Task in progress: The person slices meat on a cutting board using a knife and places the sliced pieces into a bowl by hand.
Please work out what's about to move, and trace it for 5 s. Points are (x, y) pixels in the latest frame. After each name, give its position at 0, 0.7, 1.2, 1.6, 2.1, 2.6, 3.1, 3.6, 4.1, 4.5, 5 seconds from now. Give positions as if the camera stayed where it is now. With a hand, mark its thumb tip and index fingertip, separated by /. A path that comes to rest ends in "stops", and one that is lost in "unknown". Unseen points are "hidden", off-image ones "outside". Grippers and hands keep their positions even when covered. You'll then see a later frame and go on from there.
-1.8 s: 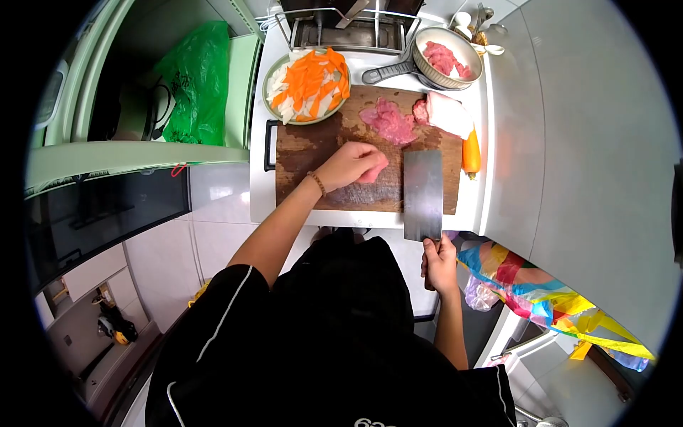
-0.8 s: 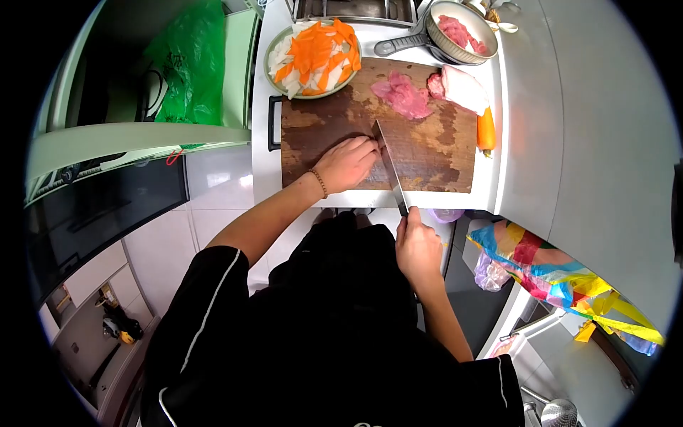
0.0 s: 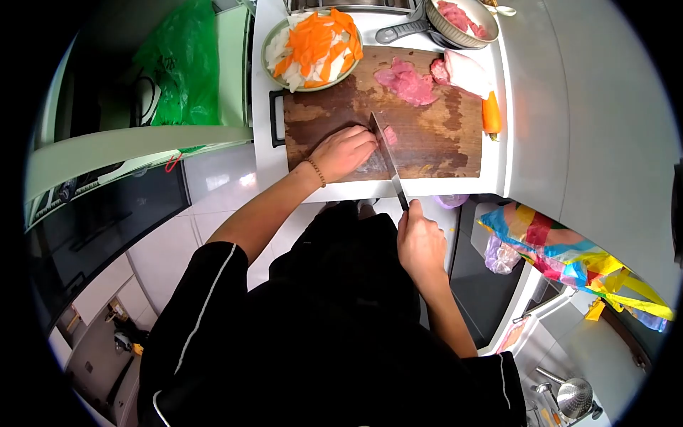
steel cleaver: (387, 160) (378, 159) (398, 193) (374, 166) (427, 179) (420, 124) (550, 86) (514, 136) (489, 149) (448, 154) (425, 151)
long slice of raw meat: hidden hidden hidden hidden hidden hidden hidden (410, 85) (438, 95) (371, 125) (378, 120)
left hand: (369, 154)/(372, 148) (361, 153)/(364, 148) (343, 151)/(346, 145) (353, 153)/(356, 149) (369, 165)/(363, 132) (430, 134)/(415, 81) (485, 13)/(483, 9) (404, 82)/(410, 71) (437, 90)/(436, 91) (362, 128)/(354, 133) (374, 125)/(368, 119)
right hand: (404, 217)/(413, 215) (396, 218)/(404, 218) (415, 250)/(421, 251) (387, 222)/(395, 222) (434, 221)/(433, 226) (417, 174)/(414, 178) (549, 128)/(542, 131) (512, 180)/(510, 186) (489, 194)/(486, 199) (451, 197)/(450, 202) (433, 195)/(431, 201)

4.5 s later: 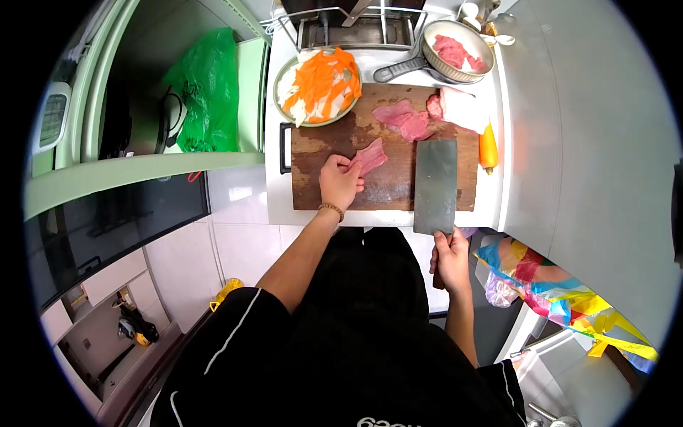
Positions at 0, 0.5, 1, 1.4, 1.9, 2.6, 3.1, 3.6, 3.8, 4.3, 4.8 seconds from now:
steel cleaver: (435, 189) (414, 186) (421, 188) (423, 187) (423, 187) (427, 189) (427, 187) (392, 181) (381, 183) (375, 162) (393, 172)
long slice of raw meat: (367, 159) (373, 155) (380, 160) (354, 163) (374, 177) (359, 165) (357, 164) (365, 160) (365, 166) (359, 159) (355, 165)
left hand: (359, 162)/(352, 165) (369, 160)/(364, 154) (388, 156)/(384, 137) (341, 157)/(338, 147) (384, 162)/(388, 148) (344, 158)/(342, 148) (350, 195)/(351, 169) (367, 196)/(368, 168) (365, 194)/(371, 167) (364, 196)/(368, 168) (351, 193)/(354, 177)
right hand: (435, 231)/(434, 235) (419, 227)/(417, 233) (423, 227)/(422, 234) (425, 226)/(423, 228) (424, 226)/(424, 230) (427, 227)/(426, 230) (430, 227)/(429, 229) (409, 227)/(415, 226) (398, 232)/(404, 232) (393, 202)/(399, 202) (407, 222)/(413, 222)

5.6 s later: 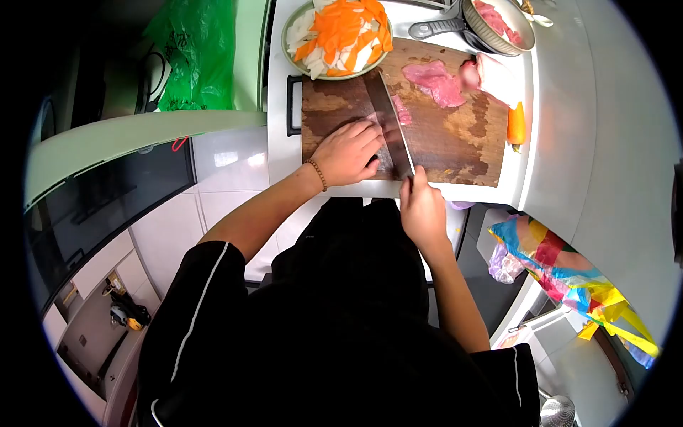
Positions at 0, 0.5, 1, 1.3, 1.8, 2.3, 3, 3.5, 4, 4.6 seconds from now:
steel cleaver: (391, 125) (410, 134) (399, 137) (380, 155) (380, 145) (442, 159) (446, 175) (451, 177) (463, 181) (478, 183)
long slice of raw meat: (378, 124) (368, 134) (372, 130) (379, 121) (381, 119) (373, 137) stops
left hand: (374, 161)/(385, 139) (353, 150)/(357, 139) (359, 156)/(365, 144) (359, 155)/(363, 143) (357, 157)/(365, 145) (356, 138)/(382, 127) (372, 114)/(382, 104) (370, 110)/(369, 108) (396, 121)/(403, 117) (406, 105)/(412, 97)
right hand: (405, 180)/(411, 179) (420, 193)/(427, 198) (410, 202)/(417, 202) (392, 213)/(400, 208) (392, 201)/(399, 199) (440, 217)/(441, 220) (442, 227)/(442, 230) (448, 228)/(448, 231) (459, 229)/(458, 233) (471, 228)/(471, 234)

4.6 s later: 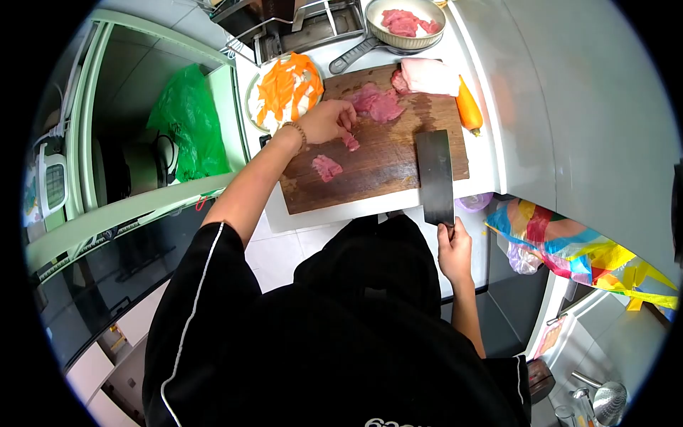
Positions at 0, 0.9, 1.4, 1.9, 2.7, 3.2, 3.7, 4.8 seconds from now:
steel cleaver: (435, 179) (413, 175) (395, 174) (414, 152) (430, 167) (388, 176) (372, 162) (453, 179)
left hand: (346, 133)/(349, 124) (344, 143)/(346, 134) (379, 154)/(377, 152) (341, 138)/(342, 132) (387, 132)/(389, 125) (361, 152)/(360, 156) (365, 169)/(362, 169) (407, 147)/(410, 147)
right hand: (440, 225)/(443, 230) (423, 223)/(427, 226) (405, 223)/(412, 222) (423, 206)/(428, 207) (434, 217)/(438, 219) (401, 225)/(407, 223) (385, 210)/(392, 211) (450, 225)/(451, 229)

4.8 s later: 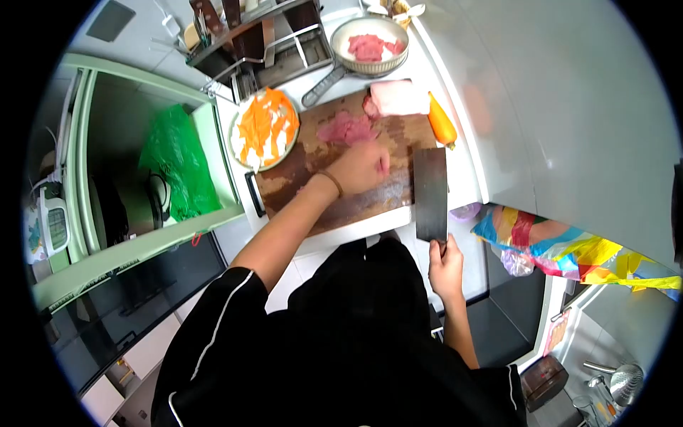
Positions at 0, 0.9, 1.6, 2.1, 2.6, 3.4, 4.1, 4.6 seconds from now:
steel cleaver: (431, 196) (406, 193) (395, 203) (400, 195) (357, 188) (360, 188) (370, 218) (351, 193)
long slice of raw meat: hidden (312, 198) (328, 192) (346, 172) (346, 170) (346, 173) (348, 202) (348, 207)
left hand: (382, 172)/(385, 172) (309, 201)/(306, 190) (336, 183)/(337, 179) (328, 180)/(325, 172) (341, 179)/(338, 176) (338, 181)/(335, 180) (338, 203)/(338, 196) (343, 212)/(341, 205)
right hand: (433, 241)/(434, 245) (417, 240)/(419, 244) (408, 250)/(412, 253) (411, 241)/(414, 243) (379, 233)/(387, 233) (384, 230)/(391, 227) (389, 266)/(396, 261) (367, 239)/(373, 236)

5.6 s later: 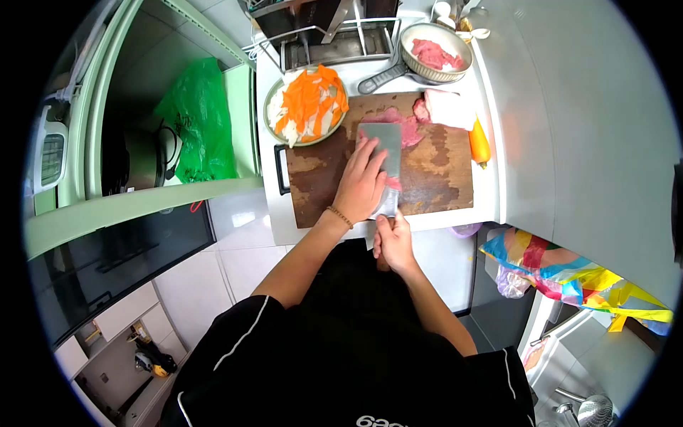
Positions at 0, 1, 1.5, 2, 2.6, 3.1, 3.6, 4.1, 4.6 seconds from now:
steel cleaver: (382, 173) (489, 44) (495, 48) (541, 64) (500, 186) (457, 188) (428, 181) (400, 188) (365, 184)
long slice of raw meat: (390, 183) (498, 42) (502, 40) hidden hidden hidden hidden hidden hidden
wide slice of raw meat: hidden hidden hidden hidden (396, 128) (398, 171) (375, 169) (361, 181) (360, 181)
left hand: (382, 174)/(385, 154) (467, 58)/(460, 27) (498, 46)/(500, 27) (451, 42)/(451, 43) (388, 120)/(386, 113) (399, 162)/(407, 159) (371, 169)/(365, 154) (351, 196)/(356, 179) (356, 201)/(358, 186)
right hand: (377, 214)/(377, 215) (506, 74)/(508, 83) (514, 78)/(513, 86) (553, 116)/(553, 122) (499, 235)/(499, 243) (463, 235)/(464, 238) (437, 227)/(438, 231) (419, 231)/(424, 228) (397, 222)/(402, 220)

